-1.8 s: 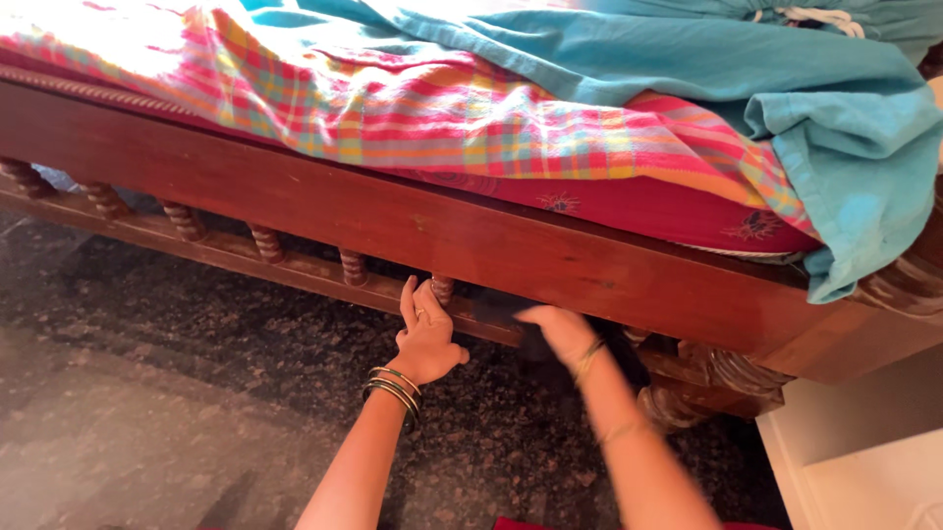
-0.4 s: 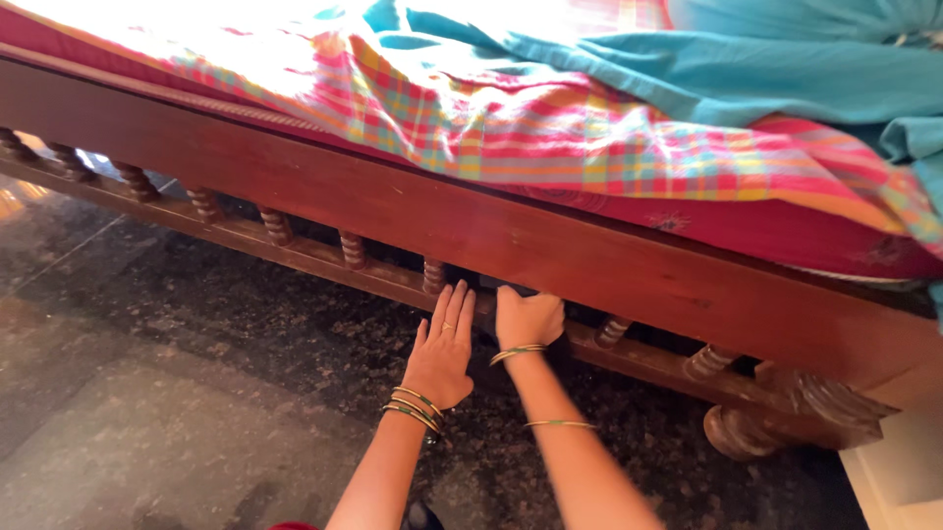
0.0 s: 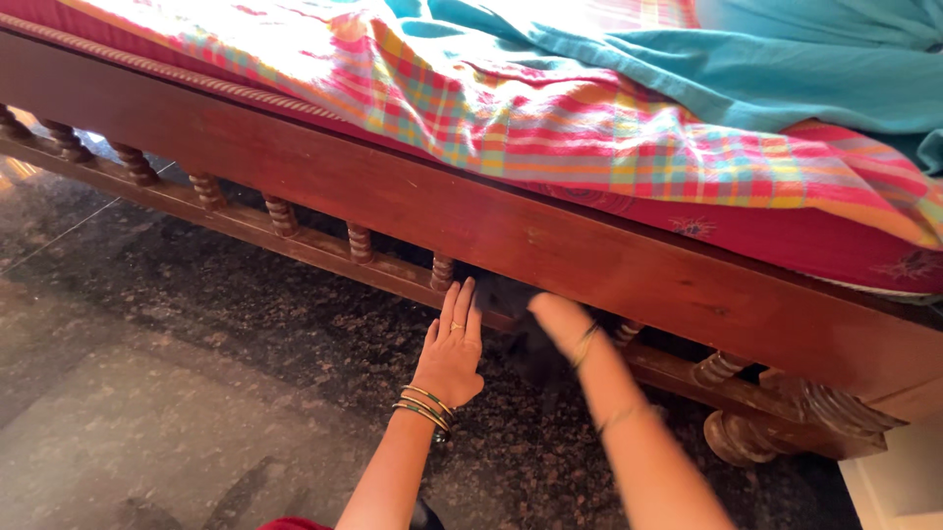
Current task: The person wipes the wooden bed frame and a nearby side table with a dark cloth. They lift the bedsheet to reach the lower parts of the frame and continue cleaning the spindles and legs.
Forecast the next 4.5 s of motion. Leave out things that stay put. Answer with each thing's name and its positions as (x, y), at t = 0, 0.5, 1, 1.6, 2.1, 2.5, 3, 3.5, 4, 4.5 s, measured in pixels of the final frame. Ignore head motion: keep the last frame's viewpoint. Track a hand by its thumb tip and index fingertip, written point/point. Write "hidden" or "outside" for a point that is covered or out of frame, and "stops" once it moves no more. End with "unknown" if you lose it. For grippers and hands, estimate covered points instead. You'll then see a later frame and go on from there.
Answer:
dark cloth: (523, 336) (576, 348) (485, 303) (462, 313) (476, 320) (441, 294) (470, 312) (395, 294) (359, 265) (398, 269)
left hand: (466, 369)/(476, 290) (449, 355)/(462, 290) (431, 354)/(433, 282) (399, 349)/(387, 323) (388, 327)/(366, 296) (404, 336)/(378, 298) (390, 337)/(374, 303) (332, 321)/(343, 298) (305, 315)/(332, 293) (282, 317)/(326, 294)
right hand: (524, 292)/(526, 269) (557, 368)/(552, 314) (450, 337)/(462, 284) (470, 322)/(479, 268) (469, 278)/(466, 269) (448, 280)/(492, 257) (475, 330)/(475, 294) (384, 310)/(413, 271) (366, 260)/(399, 232) (393, 248)/(404, 224)

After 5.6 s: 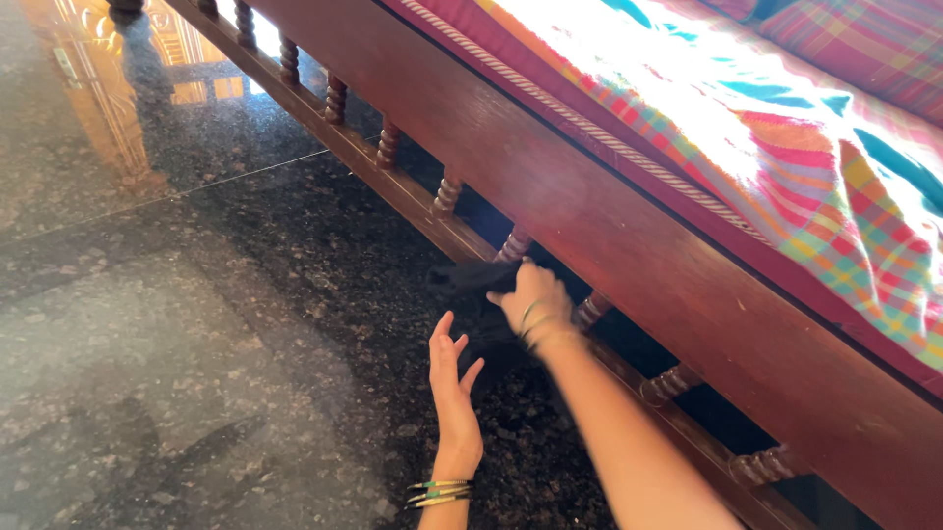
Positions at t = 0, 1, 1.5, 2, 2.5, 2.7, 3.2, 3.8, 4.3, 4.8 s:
dark cloth: (483, 291) (470, 267) outside outside outside outside (686, 321) outside outside outside
left hand: (439, 340)/(448, 313) (437, 340)/(461, 324) (555, 507)/(546, 480) outside outside outside/(765, 473) outside/(578, 460) outside outside outside
right hand: (496, 298)/(529, 261) (497, 266)/(522, 255) outside/(594, 482) outside outside outside/(914, 522) (639, 340)/(634, 299) outside outside outside

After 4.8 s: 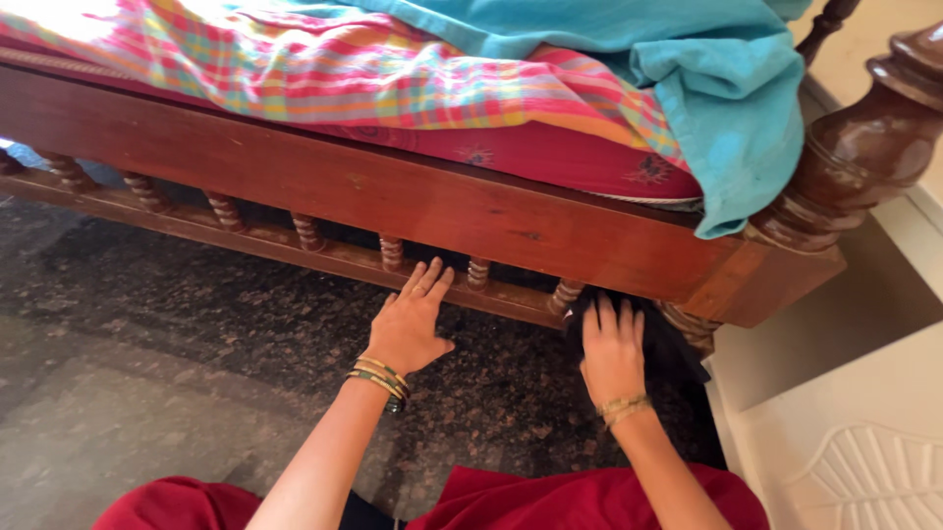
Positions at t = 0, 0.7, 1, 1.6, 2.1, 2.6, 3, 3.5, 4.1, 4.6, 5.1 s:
dark cloth: (634, 336) (516, 341) (494, 313) (441, 315) (409, 324) (382, 314) (320, 312) (303, 277) (236, 267) (252, 252) (537, 320)
left hand: (448, 347)/(448, 267) (445, 345)/(448, 268) (439, 344)/(441, 276) (269, 367)/(238, 317) (285, 358)/(241, 314) (279, 341)/(229, 301) (270, 320)/(212, 278) (236, 301)/(189, 278) (186, 296)/(181, 282) (184, 299)/(190, 285) (333, 367)/(326, 331)
right hand: (585, 341)/(591, 298) (494, 322)/(503, 289) (498, 331)/(497, 301) (425, 292)/(431, 280) (422, 350)/(406, 320) (361, 279)/(372, 259) (348, 330)/(323, 294) (299, 261)/(307, 236) (217, 256)/(217, 210) (276, 276)/(243, 256) (549, 351)/(529, 330)

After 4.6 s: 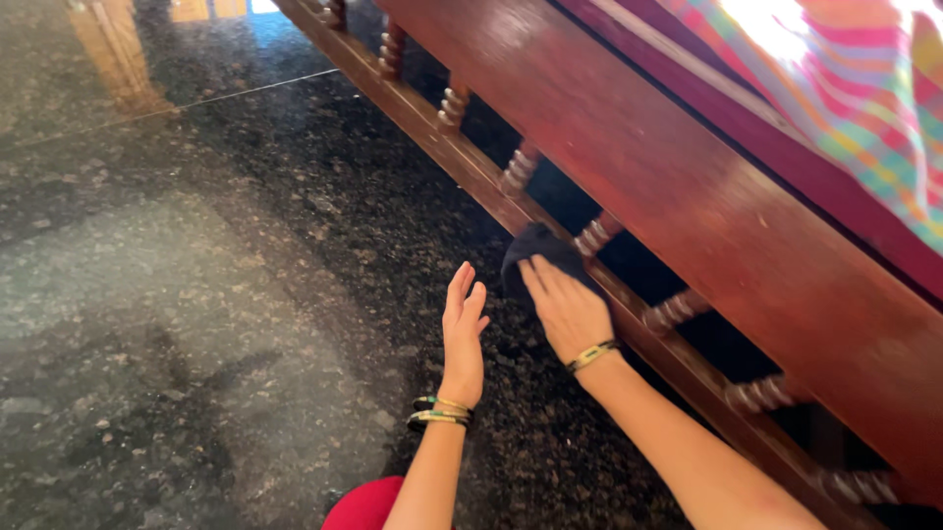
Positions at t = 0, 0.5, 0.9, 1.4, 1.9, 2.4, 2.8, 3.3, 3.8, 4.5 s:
dark cloth: (539, 262) (818, 529) outside outside outside outside outside outside outside outside
left hand: (476, 287)/(467, 263) (604, 467)/(605, 412) outside outside/(874, 501) outside/(842, 495) outside/(839, 496) outside/(866, 516) outside/(874, 525) (667, 460)/(713, 407) (675, 168)/(741, 77)
right hand: (546, 299)/(529, 262) outside outside outside outside outside outside outside outside outside

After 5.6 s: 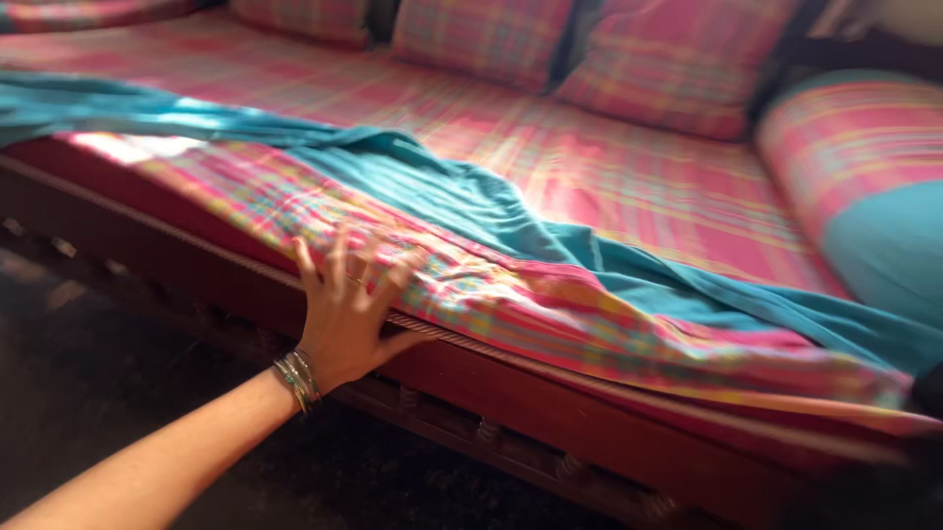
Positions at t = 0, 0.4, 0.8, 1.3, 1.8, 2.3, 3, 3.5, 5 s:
dark cloth: (899, 471) (732, 485) (599, 471) (388, 403) (186, 352) (188, 356) (429, 508) outside (533, 476)
pink plaid bedsheet with teal border: (471, 206) (449, 191) (412, 190) (343, 177) (300, 169) (294, 167) (502, 203) stops
left hand: (435, 339)/(427, 258) (431, 302)/(418, 246) (442, 330)/(417, 278) (264, 298)/(275, 209) (181, 251)/(210, 193) (183, 257)/(204, 196) (337, 486)/(334, 414) (352, 460)/(353, 450) (452, 365)/(446, 324)
right hand: (755, 277)/(784, 254) (711, 490)/(746, 464) (607, 490)/(606, 426) (400, 387)/(368, 319) (201, 317)/(143, 265) (161, 317)/(135, 300) (472, 499)/(464, 483) outside/(495, 520) (479, 389)/(531, 392)

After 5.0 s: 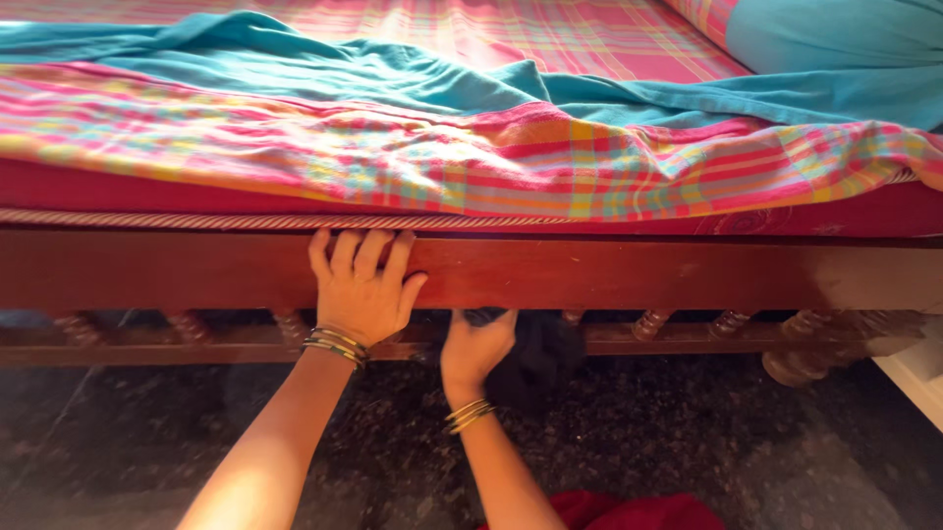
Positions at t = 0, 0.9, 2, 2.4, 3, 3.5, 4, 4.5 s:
dark cloth: (530, 358) (527, 357) (397, 364) (380, 354) (351, 397) (320, 370) (322, 337) (224, 376)
left hand: (425, 276)/(408, 233) (425, 285)/(411, 239) (273, 394)/(216, 363) (254, 394)/(203, 359) (216, 393)/(171, 364) (209, 385)/(169, 362) (182, 385)/(141, 366) (95, 396)/(81, 365)
right hand: (454, 297)/(506, 284) (457, 352)/(502, 316) (384, 326)/(401, 292) (374, 294)/(408, 281) (346, 356)/(369, 326) (279, 307)/(297, 281) (302, 308)/(344, 294) (198, 342)/(230, 295)

